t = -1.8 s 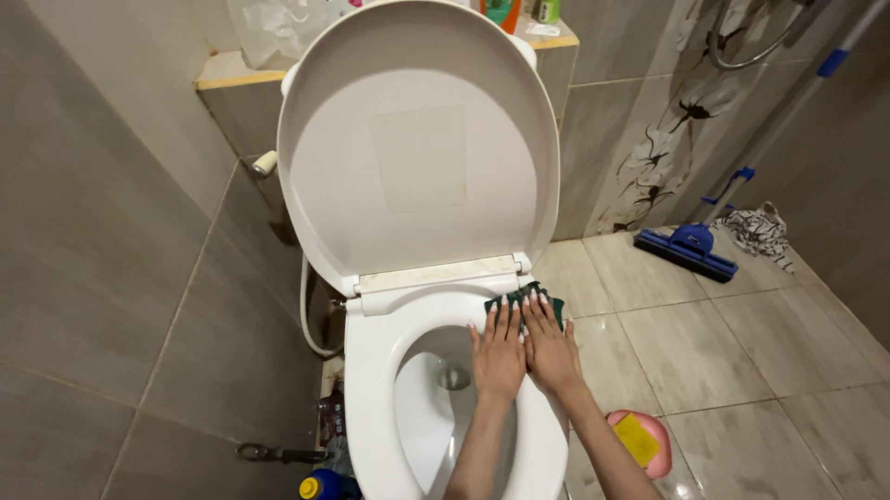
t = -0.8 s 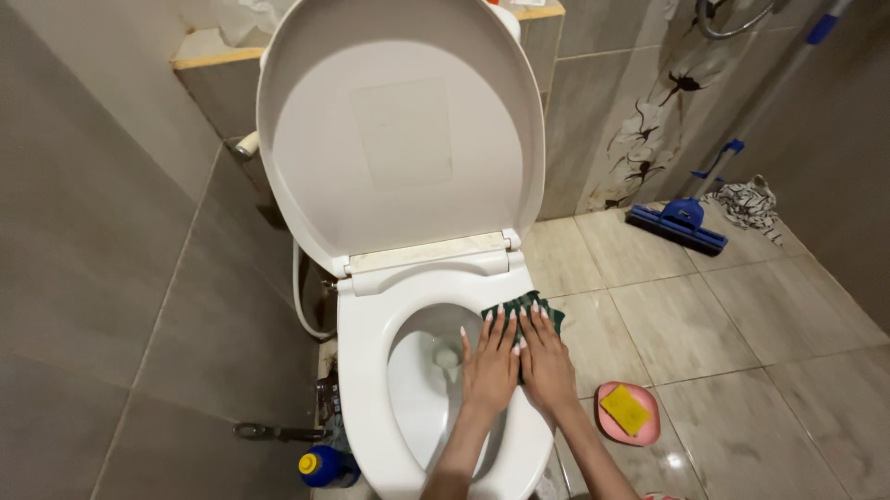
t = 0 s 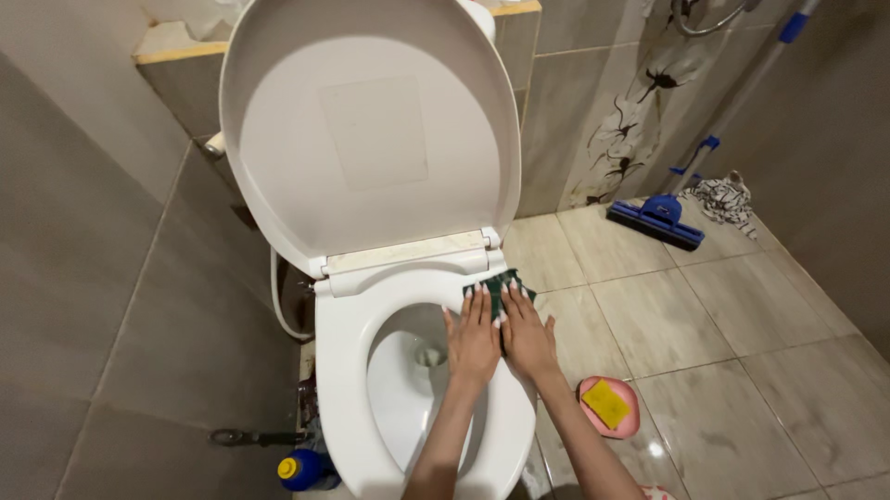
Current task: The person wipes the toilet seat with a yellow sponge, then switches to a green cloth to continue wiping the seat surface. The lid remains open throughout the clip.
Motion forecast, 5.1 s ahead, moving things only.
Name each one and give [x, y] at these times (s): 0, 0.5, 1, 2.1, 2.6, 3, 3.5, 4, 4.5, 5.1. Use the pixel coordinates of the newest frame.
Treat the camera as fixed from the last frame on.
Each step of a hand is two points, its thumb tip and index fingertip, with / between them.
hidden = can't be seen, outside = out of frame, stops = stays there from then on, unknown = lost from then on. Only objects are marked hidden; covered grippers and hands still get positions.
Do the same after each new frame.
green plaid cloth: [499, 301] [507, 330] [497, 284] [498, 305] [496, 292] [510, 352] [501, 305] [507, 324] [511, 362] [499, 298]
left hand: [495, 321]/[485, 290] [499, 345]/[492, 313] [493, 303]/[484, 276] [489, 324]/[481, 293] [492, 313]/[482, 283] [501, 373]/[491, 341] [496, 323]/[488, 292] [501, 343]/[492, 313] [503, 384]/[493, 351] [495, 317]/[486, 286]
right hand: [504, 320]/[506, 292] [510, 335]/[512, 306] [499, 299]/[504, 271] [498, 320]/[498, 291] [499, 308]/[498, 279] [511, 370]/[510, 336] [505, 320]/[506, 290] [511, 338]/[510, 309] [514, 381]/[515, 346] [503, 315]/[505, 285]

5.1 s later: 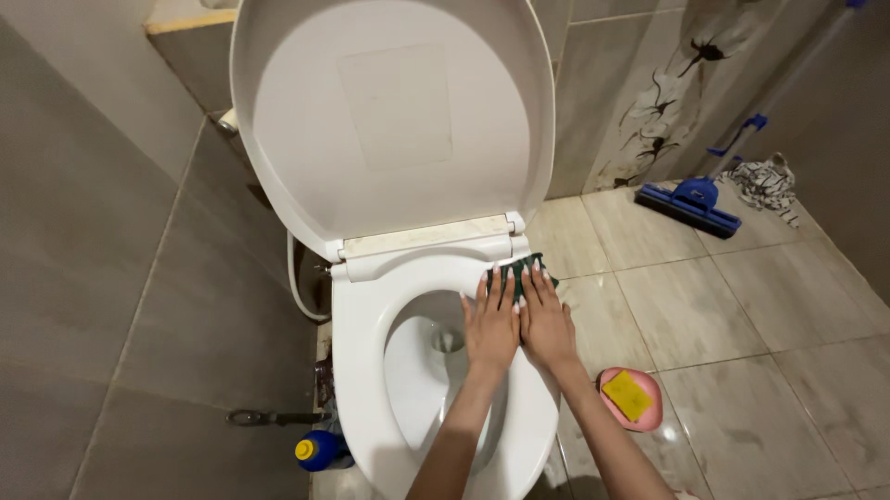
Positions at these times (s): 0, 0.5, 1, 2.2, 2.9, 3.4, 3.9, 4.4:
green plaid cloth: [520, 287] [523, 304] [533, 357] [533, 348] [525, 307] [520, 289] [536, 373] [535, 370]
left hand: [516, 307]/[508, 275] [517, 321]/[508, 290] [529, 379]/[519, 344] [525, 367]/[516, 332] [518, 327]/[511, 292] [514, 310]/[505, 279] [525, 398]/[516, 360] [529, 396]/[521, 357]
right hand: [524, 306]/[528, 274] [525, 315]/[526, 284] [540, 376]/[540, 341] [536, 364]/[537, 330] [527, 324]/[529, 291] [523, 309]/[524, 277] [536, 393]/[537, 356] [539, 391]/[536, 350]

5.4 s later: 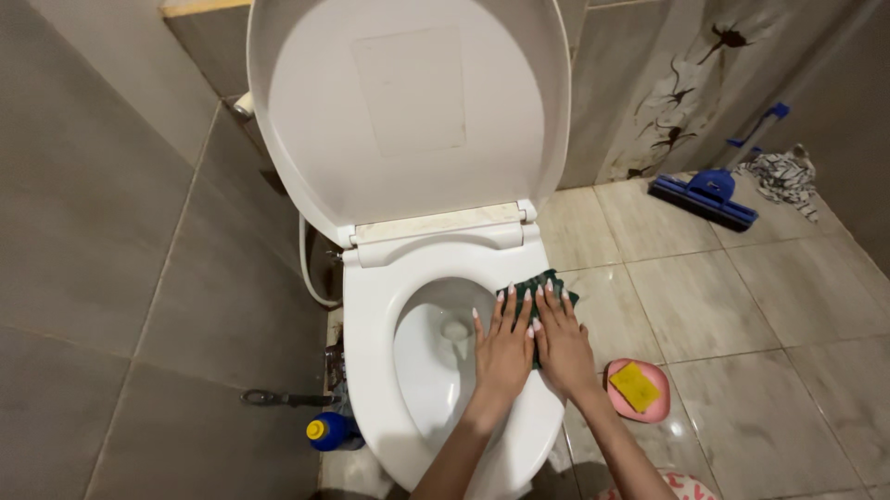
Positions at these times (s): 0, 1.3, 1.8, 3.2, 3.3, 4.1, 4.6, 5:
green plaid cloth: [537, 311] [533, 418] [471, 455] [384, 379] [380, 363] [380, 376] [381, 302] [384, 303]
left hand: [530, 331]/[526, 297] [545, 429]/[530, 383] [469, 466]/[458, 419] [405, 390]/[375, 351] [400, 373]/[373, 334] [398, 387]/[379, 351] [390, 312]/[374, 281] [392, 313]/[375, 283]
right hand: [538, 326]/[541, 295] [545, 333]/[539, 298] [517, 333]/[533, 294] [519, 337]/[536, 297] [519, 336]/[536, 296] [518, 329]/[534, 287] [515, 307]/[531, 271] [516, 304]/[532, 270]

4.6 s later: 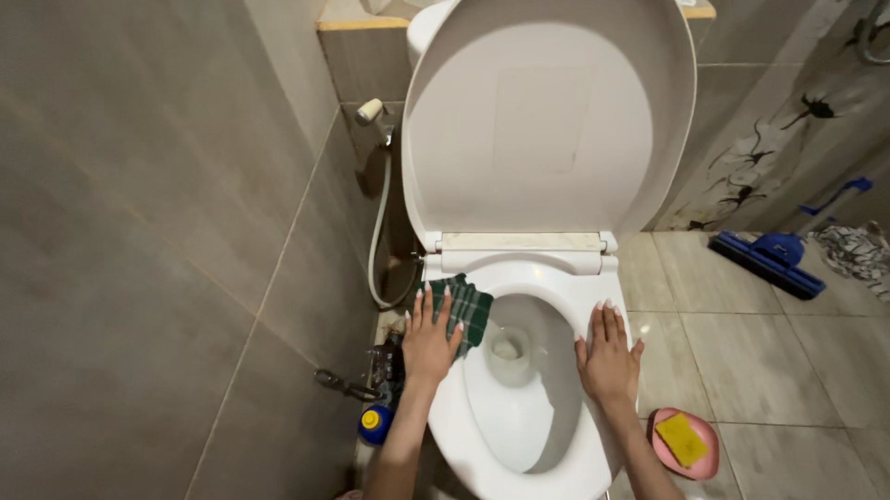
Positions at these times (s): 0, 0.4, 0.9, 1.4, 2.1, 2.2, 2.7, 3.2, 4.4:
green plaid cloth: [451, 314] [453, 315] [449, 346] [455, 303] [451, 366] [450, 361] [455, 306] [449, 353] [462, 306]
left hand: [458, 325]/[446, 293] [460, 327]/[447, 295] [461, 358]/[448, 323] [466, 309]/[449, 279] [463, 380]/[448, 342] [462, 371]/[449, 334] [464, 317]/[450, 286] [453, 362]/[452, 328] [448, 303]/[440, 278]
right hand: [579, 340]/[599, 307] [580, 337]/[601, 306] [582, 343]/[602, 308] [582, 344]/[602, 310] [581, 344]/[602, 311] [581, 345]/[602, 311] [581, 344]/[602, 310] [581, 346]/[603, 311] [459, 311]/[457, 283]

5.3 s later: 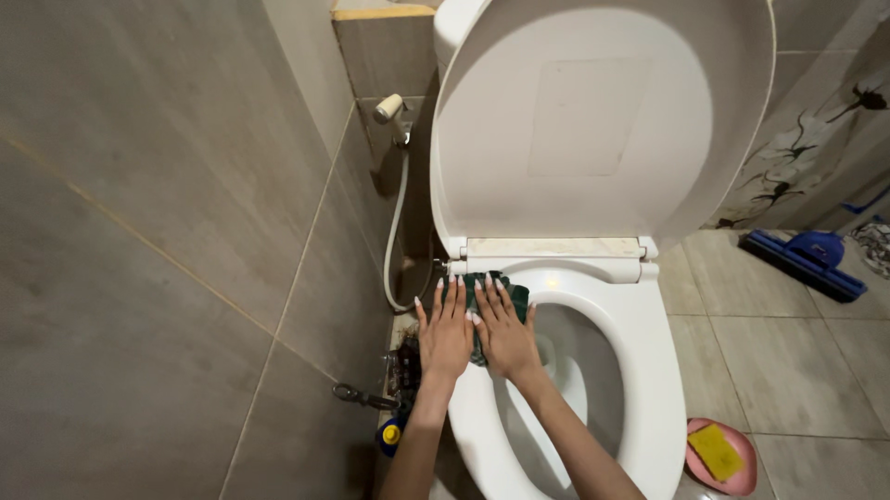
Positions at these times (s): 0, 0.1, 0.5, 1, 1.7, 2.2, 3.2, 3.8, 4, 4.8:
green plaid cloth: [481, 314] [482, 312] [479, 349] [481, 326] [470, 372] [477, 349] [470, 374] [469, 399] [472, 410] [477, 438]
left hand: [467, 315]/[458, 282] [467, 316]/[458, 283] [465, 354]/[454, 319] [465, 330]/[457, 296] [460, 377]/[451, 341] [465, 351]/[457, 315] [459, 378]/[453, 340] [459, 401]/[452, 361] [463, 415]/[456, 374] [468, 445]/[464, 401]
right hand: [477, 320]/[479, 287] [477, 320]/[479, 287] [476, 358]/[475, 323] [477, 336]/[477, 303] [472, 382]/[470, 345] [476, 357]/[478, 322] [472, 382]/[474, 345] [469, 403]/[473, 365] [474, 417]/[479, 377] [481, 449]/[488, 405]

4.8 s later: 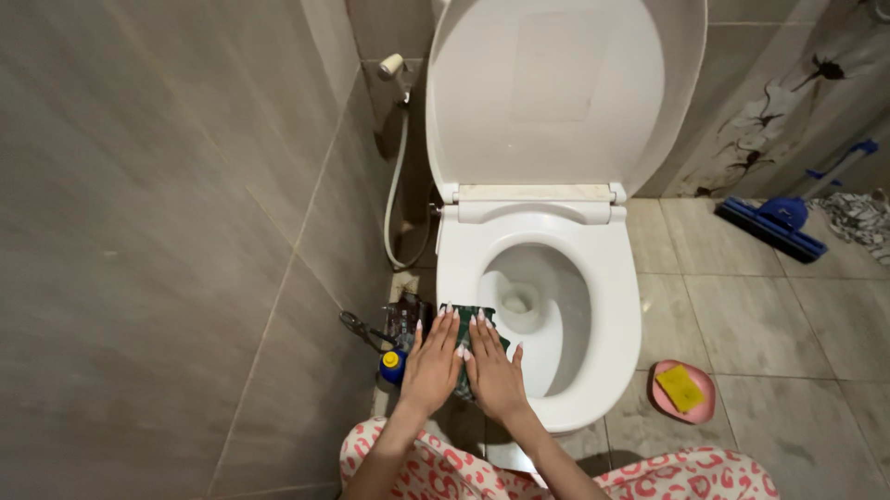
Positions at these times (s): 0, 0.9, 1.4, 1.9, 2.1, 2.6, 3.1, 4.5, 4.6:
green plaid cloth: [466, 347] [472, 365] [546, 408] [611, 374] [615, 345] [613, 283] [609, 280] [606, 259] [605, 271]
left hand: [457, 352]/[454, 316] [465, 357]/[472, 323] [531, 410]/[527, 369] [607, 381]/[599, 342] [613, 351]/[609, 314] [612, 287]/[608, 255] [605, 284]/[604, 258] [600, 269]/[601, 243] [600, 282]/[601, 255]
right hand: [469, 357]/[475, 322] [476, 376]/[481, 338] [545, 425]/[546, 383] [615, 385]/[616, 349] [620, 356]/[623, 323] [617, 293]/[623, 264] [611, 289]/[617, 261] [606, 272]/[615, 245] [605, 285]/[614, 258]

